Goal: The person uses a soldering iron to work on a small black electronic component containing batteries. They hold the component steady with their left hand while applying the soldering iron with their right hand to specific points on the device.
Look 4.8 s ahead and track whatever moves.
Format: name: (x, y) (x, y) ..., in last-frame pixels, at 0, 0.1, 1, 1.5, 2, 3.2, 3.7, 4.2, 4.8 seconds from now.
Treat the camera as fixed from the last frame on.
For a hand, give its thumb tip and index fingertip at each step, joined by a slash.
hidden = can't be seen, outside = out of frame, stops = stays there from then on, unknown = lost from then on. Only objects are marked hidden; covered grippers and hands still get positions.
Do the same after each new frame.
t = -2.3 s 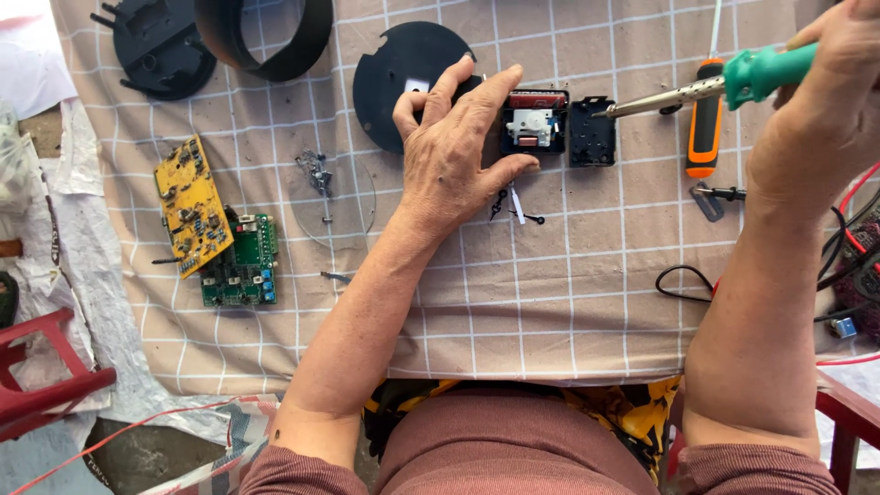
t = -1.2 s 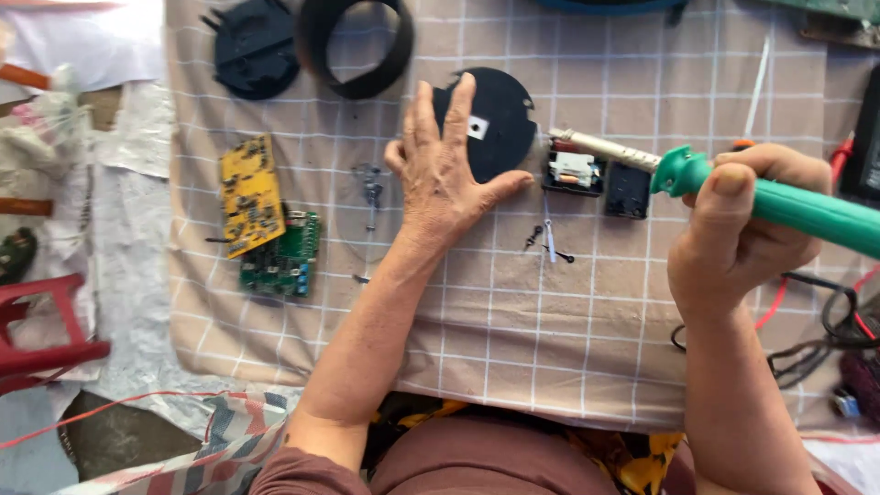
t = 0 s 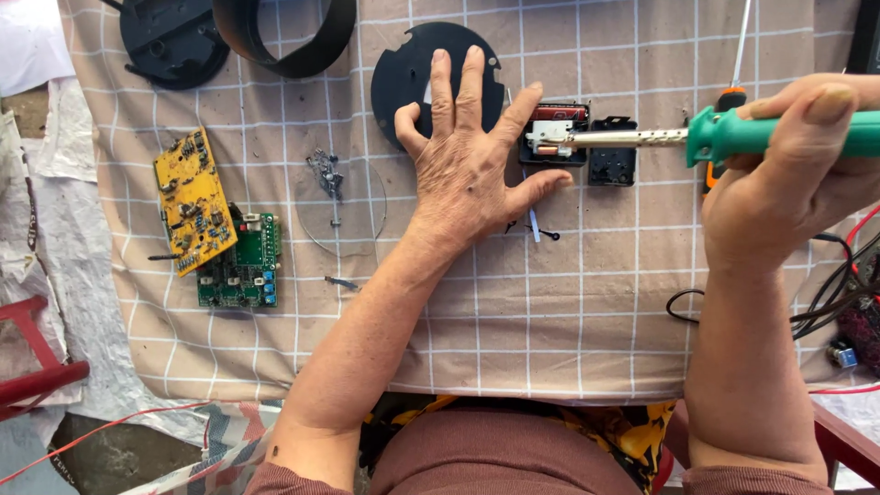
green soldering iron: (715, 136) (717, 135) (667, 161) (678, 161) (661, 150) (719, 129) (724, 127) (731, 127) (722, 138)
left hand: (567, 175)/(538, 92) (560, 174)/(536, 102) (551, 180)/(526, 105) stops
right hand: (835, 91)/(765, 128) (839, 90)/(767, 128) (761, 128)/(706, 145) (776, 131)/(724, 144) (749, 126)/(699, 141) (838, 85)/(775, 117) (845, 84)/(779, 115) (847, 85)/(786, 114) (843, 85)/(769, 129)

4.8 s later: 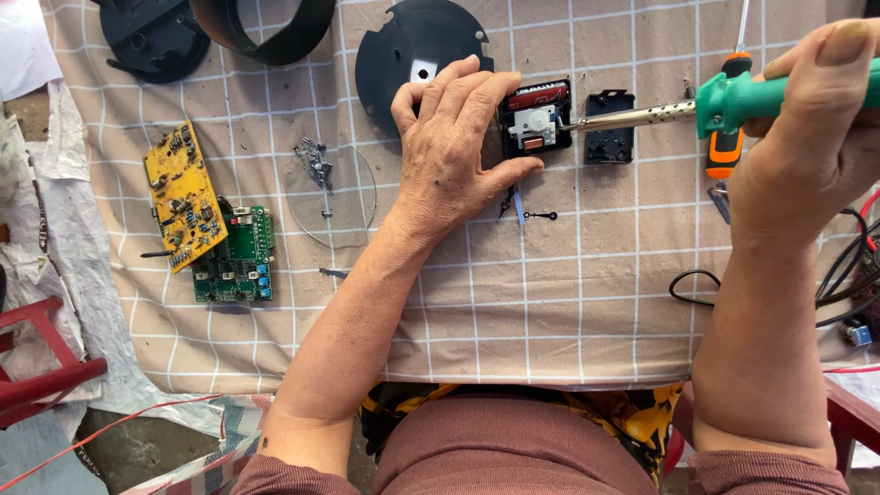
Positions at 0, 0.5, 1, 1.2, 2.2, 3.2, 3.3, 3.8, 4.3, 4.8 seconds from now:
green soldering iron: (723, 104) (717, 106) (718, 107) (732, 100) (734, 96) (782, 88) (772, 90) (771, 87) (782, 86) (721, 98)
right hand: (855, 37)/(776, 92) (837, 37)/(774, 78) (837, 40)/(781, 83) (838, 50)/(785, 95) (847, 49)/(789, 84) (865, 53)/(831, 70) (865, 51)/(824, 70) (862, 44)/(821, 69) outside/(831, 74) (852, 42)/(780, 85)

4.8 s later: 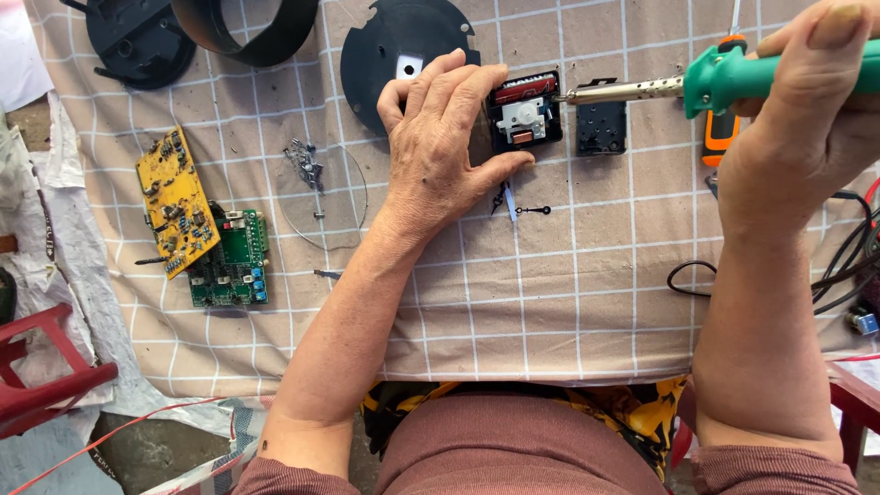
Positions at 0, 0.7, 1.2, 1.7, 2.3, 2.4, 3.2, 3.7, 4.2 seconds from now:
green soldering iron: (712, 81) (777, 72) (774, 69) (766, 67) (780, 68) (769, 77) (713, 92) (721, 90) (738, 79)
right hand: (847, 17)/(774, 65) (869, 39)/(833, 45) (866, 30)/(824, 45) (849, 44)/(827, 35) (864, 42)/(825, 45) (842, 53)/(814, 53) (839, 6)/(765, 74) (806, 43)/(794, 40) (858, 14)/(793, 64)

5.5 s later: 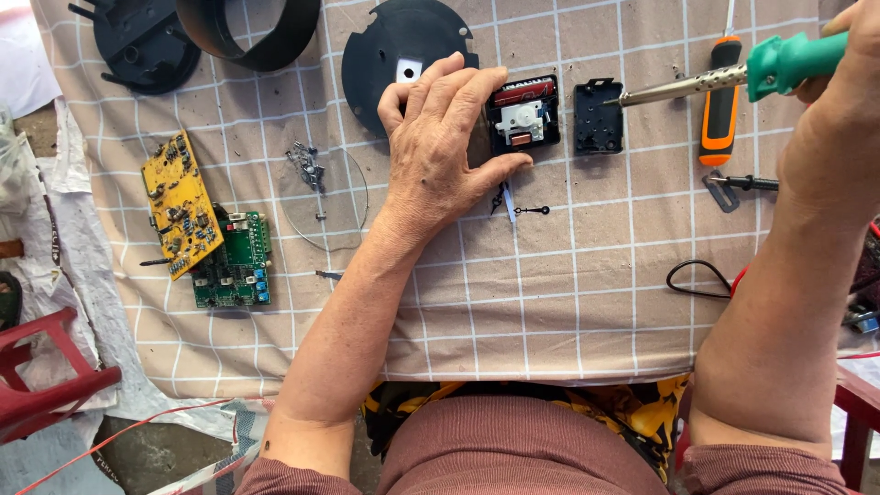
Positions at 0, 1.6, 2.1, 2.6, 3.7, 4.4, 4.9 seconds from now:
green soldering iron: (774, 67) (771, 45) (789, 43) (757, 23) (728, 210) (677, 127) (697, 142)
right hand: (871, 17)/(825, 59) (879, 25)/(824, 37) outside/(852, 25) (843, 63)/(820, 33) (800, 215)/(766, 189) (729, 117)/(712, 106) (751, 144)/(732, 128)

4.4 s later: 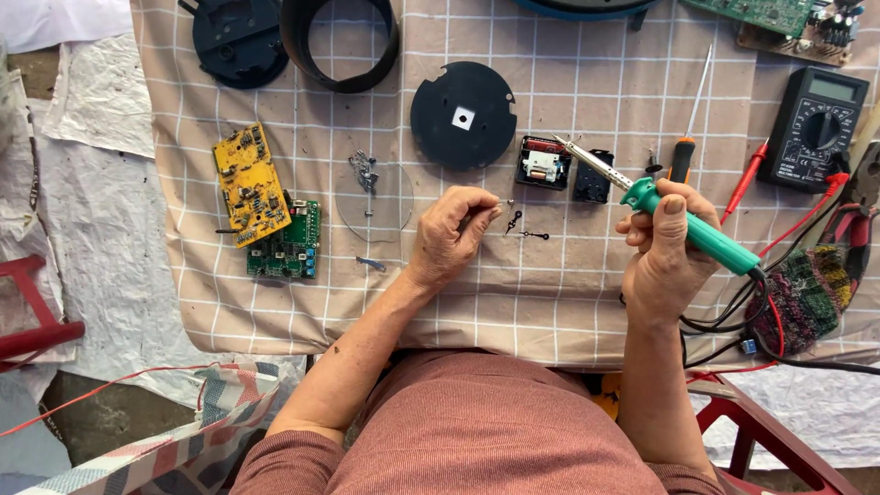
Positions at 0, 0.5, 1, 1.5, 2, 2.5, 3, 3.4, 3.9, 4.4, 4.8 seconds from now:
green soldering iron: (645, 197) (656, 211) (640, 190) (592, 184) (591, 181) (594, 180) (594, 179) stops
left hand: (497, 208)/(495, 203) (497, 211)/(494, 205) (516, 222)/(514, 217) (518, 226)/(514, 220) stops
right hand: (677, 198)/(668, 187) (686, 220)/(678, 206) (589, 213)/(613, 202) (559, 202)/(569, 197) (561, 199)/(571, 193) (563, 199)/(573, 193) (561, 199)/(570, 193) stops

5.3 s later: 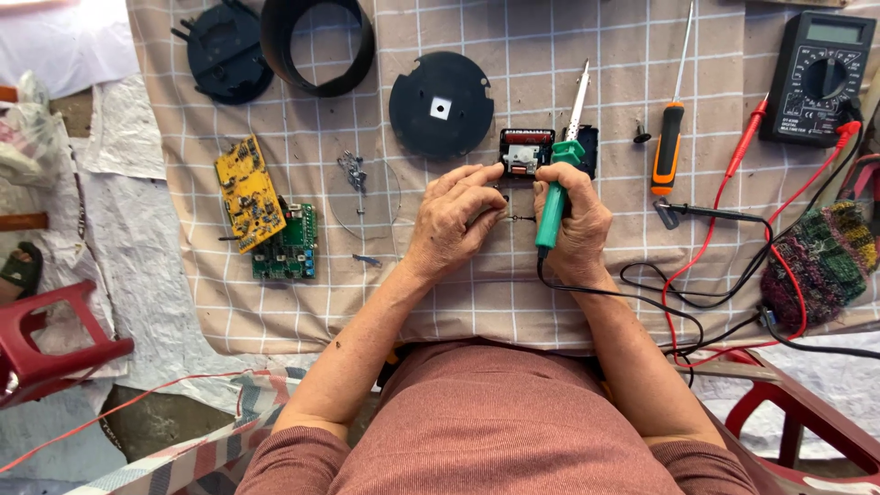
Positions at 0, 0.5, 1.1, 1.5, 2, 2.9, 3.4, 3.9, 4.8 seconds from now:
left hand: (506, 210)/(502, 204) (493, 179)/(491, 175) (493, 175)/(498, 169) (496, 176)/(504, 171) (491, 165)/(508, 170) (503, 172)/(504, 152) (504, 174)/(506, 158) (503, 175)/(505, 166) (504, 175)/(500, 174)

